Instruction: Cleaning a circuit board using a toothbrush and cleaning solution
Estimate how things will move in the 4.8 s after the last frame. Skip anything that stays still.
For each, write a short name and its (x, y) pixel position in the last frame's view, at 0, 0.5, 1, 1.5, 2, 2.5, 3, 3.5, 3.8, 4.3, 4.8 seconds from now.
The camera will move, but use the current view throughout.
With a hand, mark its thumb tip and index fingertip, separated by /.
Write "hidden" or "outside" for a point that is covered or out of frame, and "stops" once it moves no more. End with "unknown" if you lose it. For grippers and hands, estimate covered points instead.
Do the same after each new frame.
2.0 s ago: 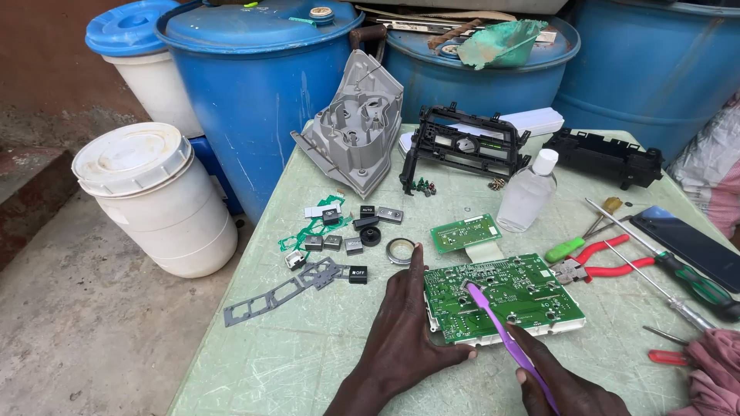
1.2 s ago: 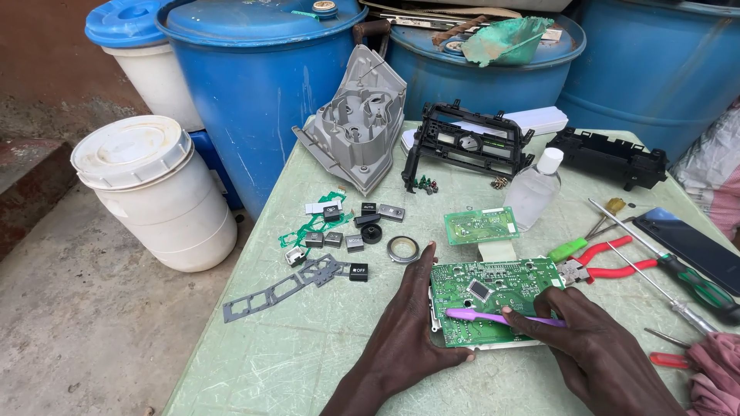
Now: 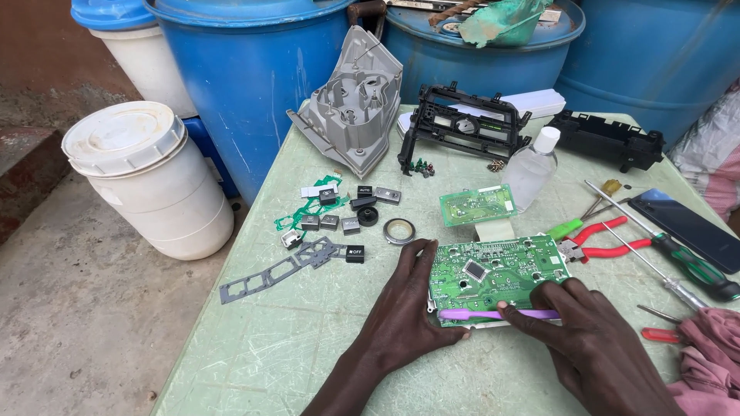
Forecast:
purple toothbrush: (497, 314) (487, 321) (501, 316) (508, 309) (487, 320) (482, 261) (484, 253) (514, 258) (507, 276) (503, 284) (518, 279)
left hand: (470, 337)/(438, 240) (469, 333)/(440, 235) (469, 335)/(441, 238) (469, 336)/(439, 239) (471, 335)/(445, 240) (474, 338)/(424, 217) (475, 338)/(423, 216) (475, 336)/(423, 217) (476, 340)/(440, 235) (476, 339)/(448, 244) (476, 338)/(447, 242)
right hand: (555, 338)/(497, 305) (536, 341)/(479, 314) (541, 328)/(500, 305) (548, 321)/(506, 301) (532, 337)/(475, 316) (528, 282)/(485, 258) (526, 278)/(488, 252) (560, 303)/(526, 263) (535, 319)/(514, 280) (534, 328)/(511, 285) (544, 324)/(524, 277)

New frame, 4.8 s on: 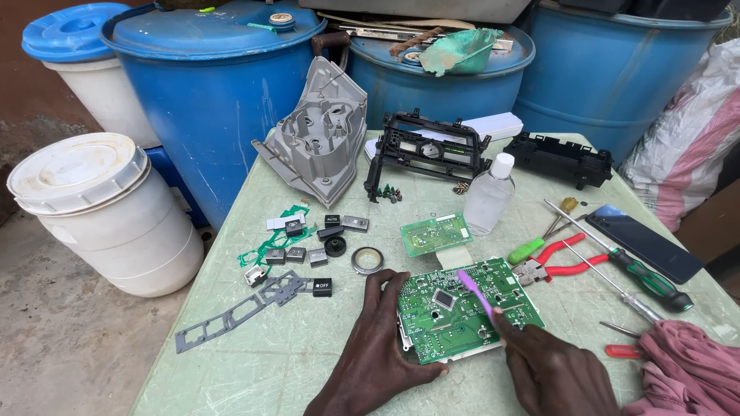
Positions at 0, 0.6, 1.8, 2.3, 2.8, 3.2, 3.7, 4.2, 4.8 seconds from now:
purple toothbrush: (487, 306) (471, 319) (540, 340) (510, 329) (511, 336) (473, 361) (511, 361) (532, 367) (541, 339)
left hand: (447, 374)/(413, 275) (448, 376)/(415, 281) (450, 373)/(416, 278) (419, 285)/(397, 250) (420, 243)/(414, 229) (415, 266)/(413, 234) (419, 269)/(420, 238) stops
right hand: (514, 350)/(492, 304) (516, 365)/(490, 322) (552, 389)/(526, 361) (527, 373)/(529, 357) (533, 403)/(524, 351) (522, 410)/(516, 360) outside/(518, 382) (561, 410)/(572, 406) (574, 389)/(555, 348)

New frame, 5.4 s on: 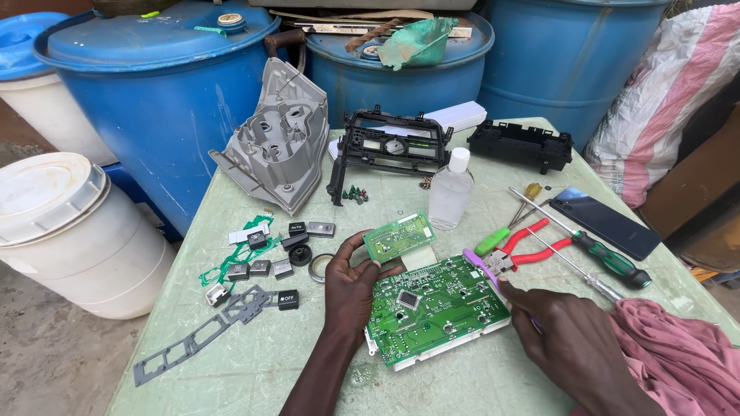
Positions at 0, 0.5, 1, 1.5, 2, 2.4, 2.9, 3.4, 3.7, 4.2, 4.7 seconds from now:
purple toothbrush: (494, 280) (458, 294) (436, 299) (430, 289) (395, 314) (441, 307) (449, 318) (438, 324) (457, 313) (449, 320) (436, 315)
left hand: (381, 265)/(375, 235) (381, 265)/(376, 233) (381, 264)/(375, 233) (370, 244)/(370, 226) (328, 239)/(366, 224) (344, 238)/(367, 224) (377, 251)/(369, 224) stops
right hand: (516, 315)/(495, 285) (494, 321)/(474, 291) (463, 334)/(443, 303) (446, 332)/(426, 298) (428, 344)/(408, 313) (470, 349)/(445, 313) (488, 356)/(460, 318) (476, 359)/(450, 321) (486, 357)/(459, 320) (485, 361)/(451, 322) (482, 353)/(448, 318)

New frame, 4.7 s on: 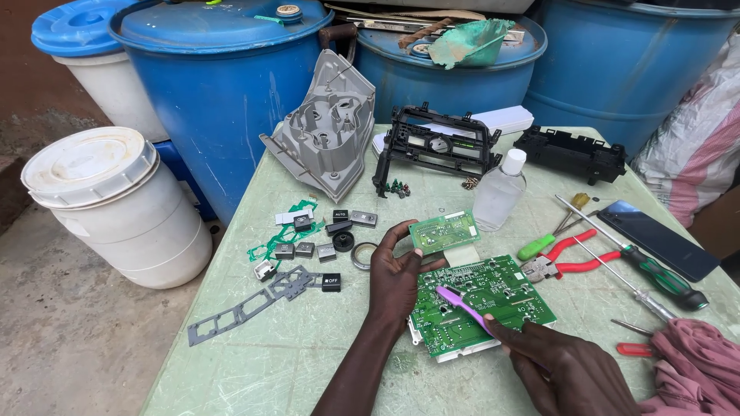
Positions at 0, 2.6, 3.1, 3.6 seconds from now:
purple toothbrush: (478, 317) (469, 348) (481, 336) (479, 336)
right hand: (524, 360)/(491, 321) (472, 376)/(461, 394) (480, 372)/(474, 374) (477, 360)/(487, 388)

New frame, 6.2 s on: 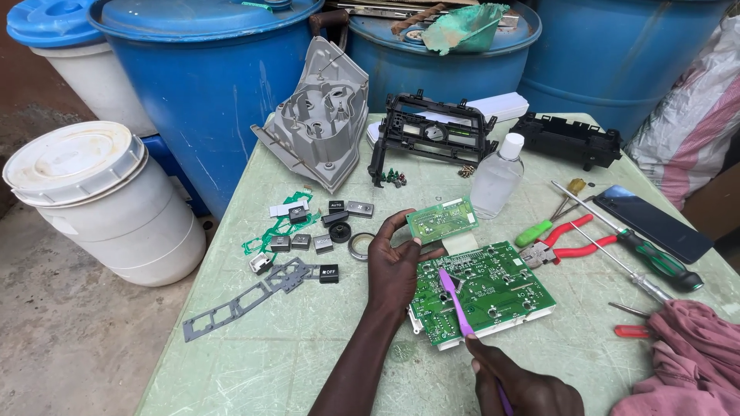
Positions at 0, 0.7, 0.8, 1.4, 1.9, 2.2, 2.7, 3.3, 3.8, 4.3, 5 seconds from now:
purple toothbrush: (464, 322) (459, 319) (460, 324) (515, 300) (516, 297) (524, 298) (480, 264) (495, 251) (496, 261) (501, 257) (477, 261)
right hand: (489, 370)/(477, 341) (473, 369)/(460, 340) (467, 360)/(461, 348) (580, 329)/(540, 306) (568, 317)/(532, 299) (585, 307)/(549, 293) (515, 247)/(490, 245) (535, 241)/(504, 241) (544, 256)/(515, 249) (543, 260)/(510, 246) (531, 269)/(488, 252)

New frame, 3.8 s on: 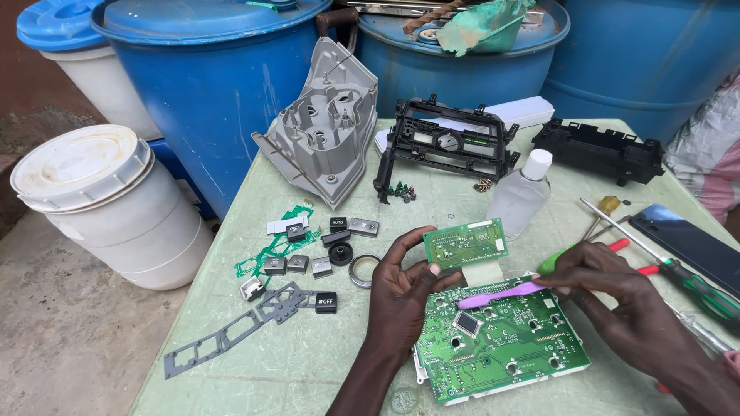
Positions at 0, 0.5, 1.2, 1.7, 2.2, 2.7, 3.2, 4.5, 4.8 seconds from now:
purple toothbrush: (515, 291) (520, 286) (492, 292) (480, 303) (561, 284) (518, 295) (535, 288) (535, 277) (530, 274)
left hand: (444, 266)/(434, 230) (441, 266)/(433, 230) (438, 264)/(430, 233) (428, 254)/(432, 232) (439, 264)/(423, 230) (433, 274)/(425, 230) (437, 275)/(425, 230) (434, 261)/(430, 245) (433, 260)/(429, 241)
right hand: (571, 288)/(537, 278) (570, 293)/(531, 275) (556, 304)/(506, 284) (557, 308)/(502, 292) (585, 290)/(570, 279) (551, 301)/(532, 285) (560, 299)/(542, 282) (568, 283)/(546, 267) (566, 283)/(546, 266)

